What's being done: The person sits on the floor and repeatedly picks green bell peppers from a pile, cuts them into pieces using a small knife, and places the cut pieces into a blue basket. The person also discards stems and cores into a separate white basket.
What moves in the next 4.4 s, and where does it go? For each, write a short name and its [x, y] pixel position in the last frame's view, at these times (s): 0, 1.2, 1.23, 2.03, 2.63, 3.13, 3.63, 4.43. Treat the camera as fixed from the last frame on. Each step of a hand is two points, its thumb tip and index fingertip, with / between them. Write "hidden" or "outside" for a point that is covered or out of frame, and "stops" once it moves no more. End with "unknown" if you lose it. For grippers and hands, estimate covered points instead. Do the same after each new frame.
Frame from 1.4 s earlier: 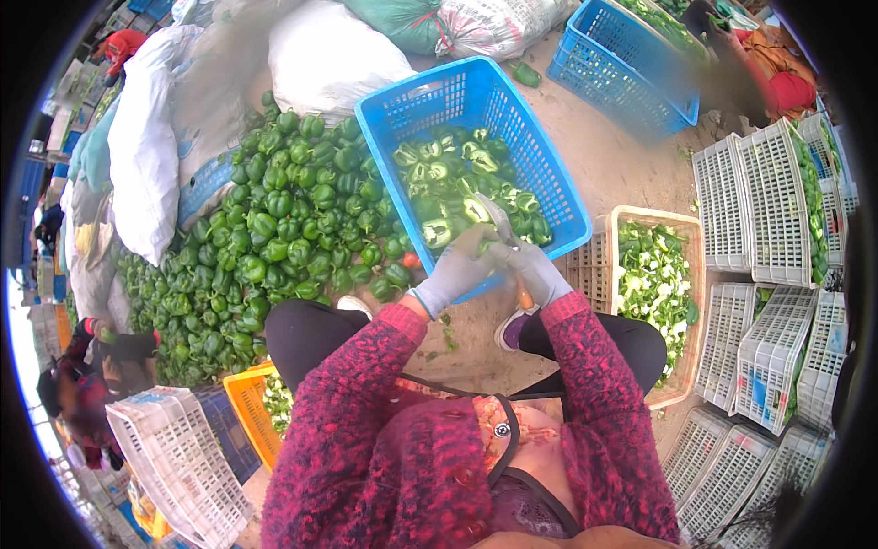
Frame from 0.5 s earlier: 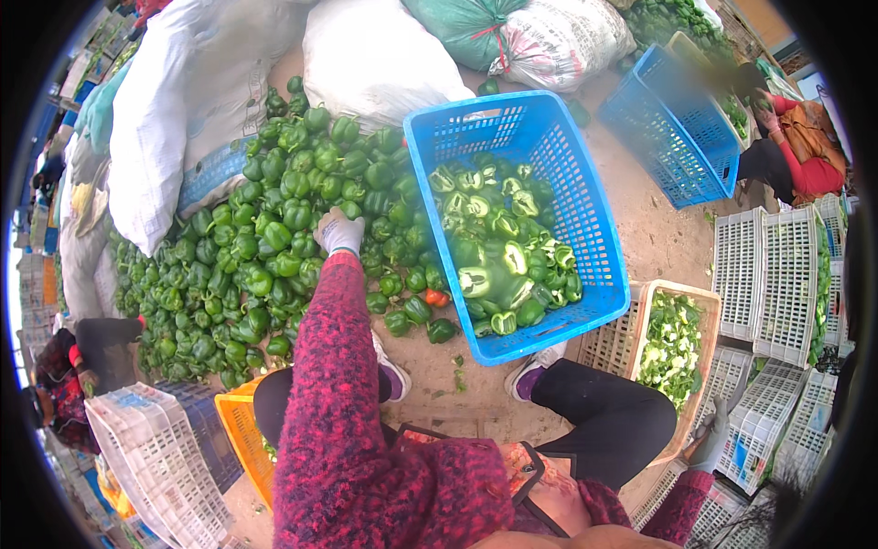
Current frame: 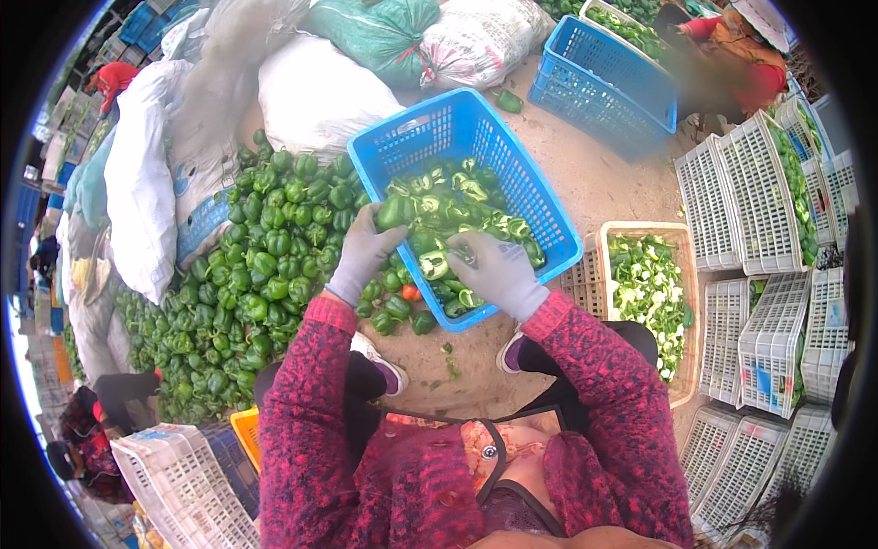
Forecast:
small knife with orange handle: [460, 253] [502, 237] [501, 240] [494, 245] [487, 258] [527, 236] [715, 344] [463, 238]
green bell pepper: [394, 213] [469, 256] [471, 257] [469, 269] [474, 275] [474, 267] hidden hidden
green bell pepper: hidden hidden hidden hidden hidden hidden [298, 247] [369, 200]
left hand: [402, 230]/[389, 212] [473, 270]/[469, 237] [474, 272]/[469, 237] [458, 250]/[465, 256] [474, 262]/[469, 254] [460, 244]/[483, 254] [312, 235]/[303, 238] [376, 213]/[348, 183]
right hand: [449, 258]/[453, 243] [489, 253]/[488, 244] [485, 257]/[486, 246] [479, 259]/[476, 268] [473, 272]/[476, 268] [518, 239]/[507, 240] [708, 336]/[709, 343] [456, 247]/[462, 231]

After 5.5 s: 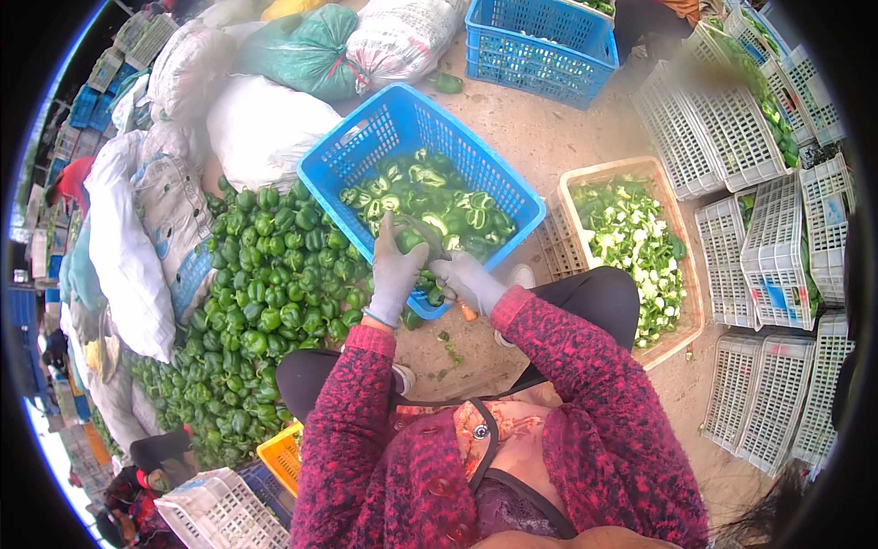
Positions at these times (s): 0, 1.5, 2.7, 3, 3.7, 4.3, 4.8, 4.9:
small knife with orange handle: [438, 251] [464, 243] [698, 199] [719, 269] [427, 228] [445, 262] [444, 248] [447, 250]
green bell pepper: [413, 240] [429, 233] [410, 231] hidden hidden hidden hidden hidden
green bell pepper: hidden hidden hidden [268, 317] [326, 221] [412, 237] stops
left hand: [422, 246]/[387, 212] [417, 256]/[415, 208] [373, 227]/[385, 225] [275, 297]/[268, 308] [339, 234]/[299, 212] [424, 256]/[384, 208] stops
right hand: [431, 266]/[433, 273] [450, 236]/[449, 251] [682, 207]/[675, 206] [709, 265]/[709, 269] [426, 237]/[429, 228] [443, 271]/[444, 266] [433, 262]/[437, 272] [440, 262]/[445, 269]

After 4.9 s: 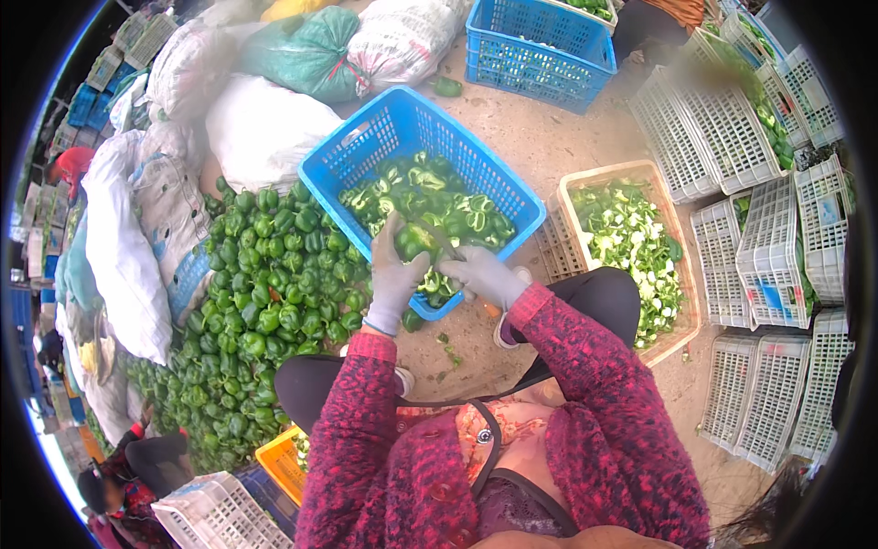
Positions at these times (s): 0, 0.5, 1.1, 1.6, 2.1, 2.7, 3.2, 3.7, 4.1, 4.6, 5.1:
small knife with orange handle: [450, 251] [461, 226] [457, 233] [462, 235] [712, 216] [688, 197] [427, 262] [433, 261] [426, 262] [421, 265] [434, 242]
green bell pepper: [416, 242] [431, 256] [433, 248] [437, 261] hidden hidden hidden hidden hidden hidden hidden
green bell pepper: hidden hidden hidden hidden hidden [285, 307] [386, 246] [404, 250] [409, 259] [408, 251] [416, 252]
left hand: [422, 257]/[393, 213] [430, 273]/[415, 225] [430, 265]/[430, 225] [423, 242]/[433, 246] [346, 244]/[351, 241] [293, 301]/[278, 301] [359, 246]/[384, 234] [379, 252]/[403, 235] [392, 245]/[417, 244] [383, 241]/[417, 234] [399, 251]/[416, 241]
right hand: [443, 263]/[447, 270] [447, 239]/[444, 243] [438, 247]/[448, 237] [450, 247]/[451, 256] [700, 217]/[694, 215] [679, 209]/[667, 195] [422, 274]/[425, 253] [432, 272]/[441, 266] [425, 272]/[437, 266] [422, 275]/[436, 269] [437, 244]/[437, 263]

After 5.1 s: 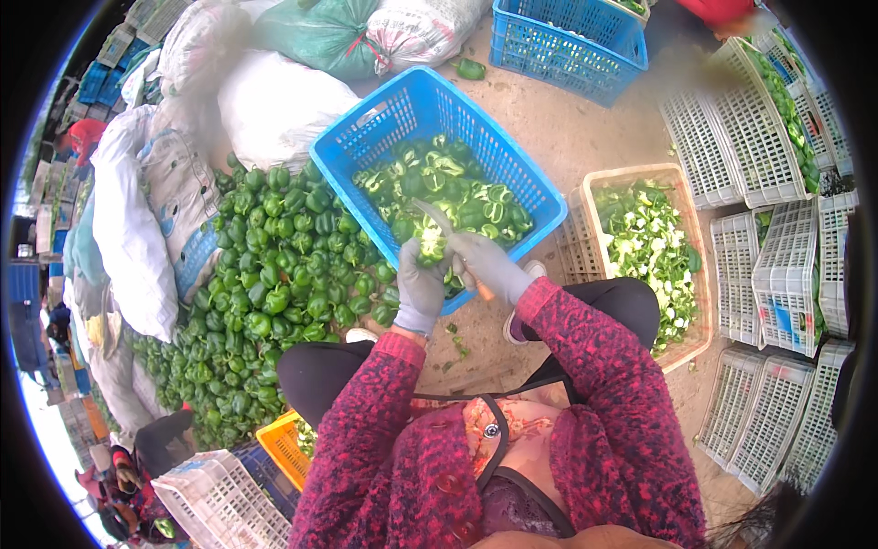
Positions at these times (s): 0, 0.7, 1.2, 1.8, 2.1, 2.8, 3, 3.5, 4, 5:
small knife with orange handle: [449, 235] [461, 239] [474, 230] [465, 243] [567, 181] [698, 272] [700, 207] [442, 263] [441, 257] [479, 233]
green bell pepper: [429, 244] [440, 247] [438, 251] [447, 254] hidden hidden hidden hidden hidden hidden
green bell pepper: hidden hidden hidden hidden hidden [364, 229] [353, 226] [399, 250] [410, 242] [435, 235]
left hand: [411, 242]/[430, 232] [434, 240]/[444, 240] [438, 239]/[450, 235] [447, 250]/[431, 235] [395, 233]/[415, 227] [385, 238]/[373, 230] [365, 238]/[345, 225] [416, 273]/[382, 223] [379, 233]/[392, 218] [423, 226]/[430, 210]
right hand: [452, 237]/[450, 256] [445, 244]/[460, 232] [457, 242]/[457, 234] [452, 251]/[463, 238] [561, 186]/[555, 194] [689, 279]/[687, 276] [681, 215]/[677, 204] [440, 291]/[439, 279] [439, 269]/[444, 260] [465, 235]/[464, 238]

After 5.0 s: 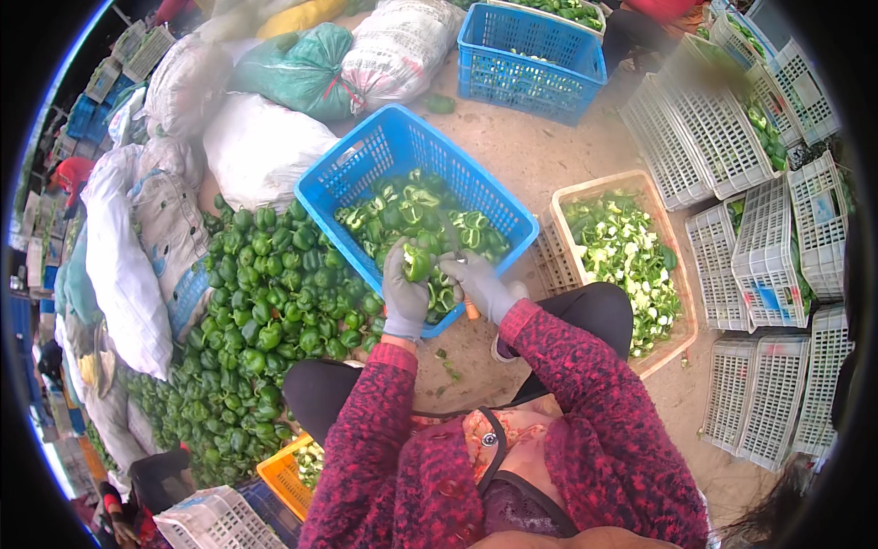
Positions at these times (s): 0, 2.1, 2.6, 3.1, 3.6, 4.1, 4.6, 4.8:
small knife with orange handle: [457, 257] [442, 258] [443, 282] [440, 281] [444, 274] [458, 246] [440, 262] [439, 265]
green bell pepper: hidden [349, 287] [412, 283] [408, 269] [414, 269] [418, 271] [427, 271] [428, 273]
left hand: [404, 254]/[409, 239] [350, 303]/[344, 284] [383, 283]/[407, 261] [377, 258]/[399, 243] [421, 263]/[415, 251] [410, 276]/[414, 252] [429, 275]/[424, 249] [442, 276]/[422, 252]
right hand: [444, 259]/[444, 263] [453, 271]/[449, 264] [423, 302]/[428, 250] [439, 290]/[445, 286] [438, 282]/[447, 282] [445, 256]/[445, 239] [427, 281]/[442, 260] [435, 280]/[449, 270]

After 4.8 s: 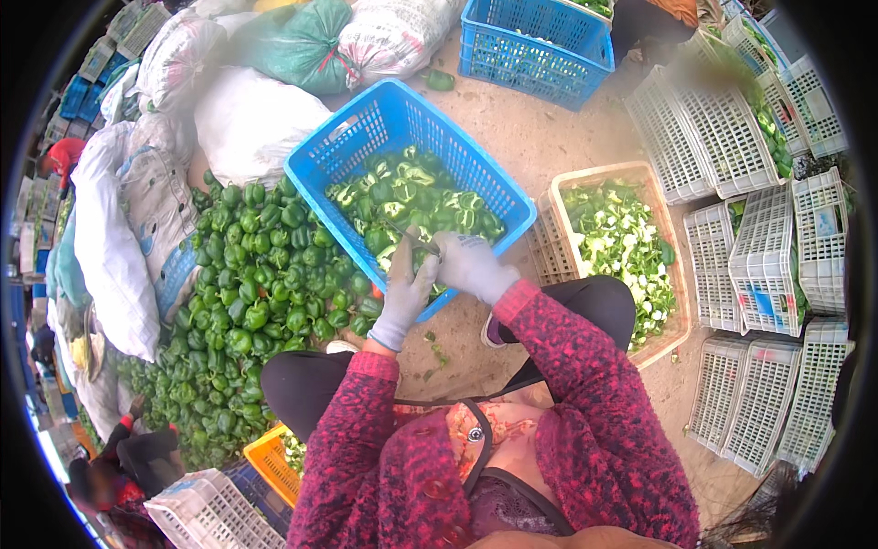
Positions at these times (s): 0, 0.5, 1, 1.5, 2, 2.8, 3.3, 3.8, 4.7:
small knife with orange handle: [431, 247] [458, 232] [693, 286] [630, 258] [429, 295] [432, 269] [440, 250] [459, 246] [459, 215]
dark green bell pepper: [395, 318] [395, 318] [395, 318] [381, 307] [363, 290] [402, 252] [415, 258] [418, 262] [418, 252]
left hand: [434, 260]/[414, 233] [389, 242]/[413, 234] [336, 294]/[329, 293] [407, 321]/[402, 308] [347, 291]/[366, 276] [396, 254]/[401, 236] [398, 249]/[416, 245] [408, 258]/[416, 248] [399, 242]/[408, 228]
right hand: [426, 263]/[442, 253] [449, 229]/[446, 243] [690, 263]/[686, 265] [612, 266]/[600, 241] [418, 301]/[411, 281] [431, 276]/[437, 273] [439, 267]/[436, 273] [439, 247]/[443, 254] [442, 241]/[441, 230]

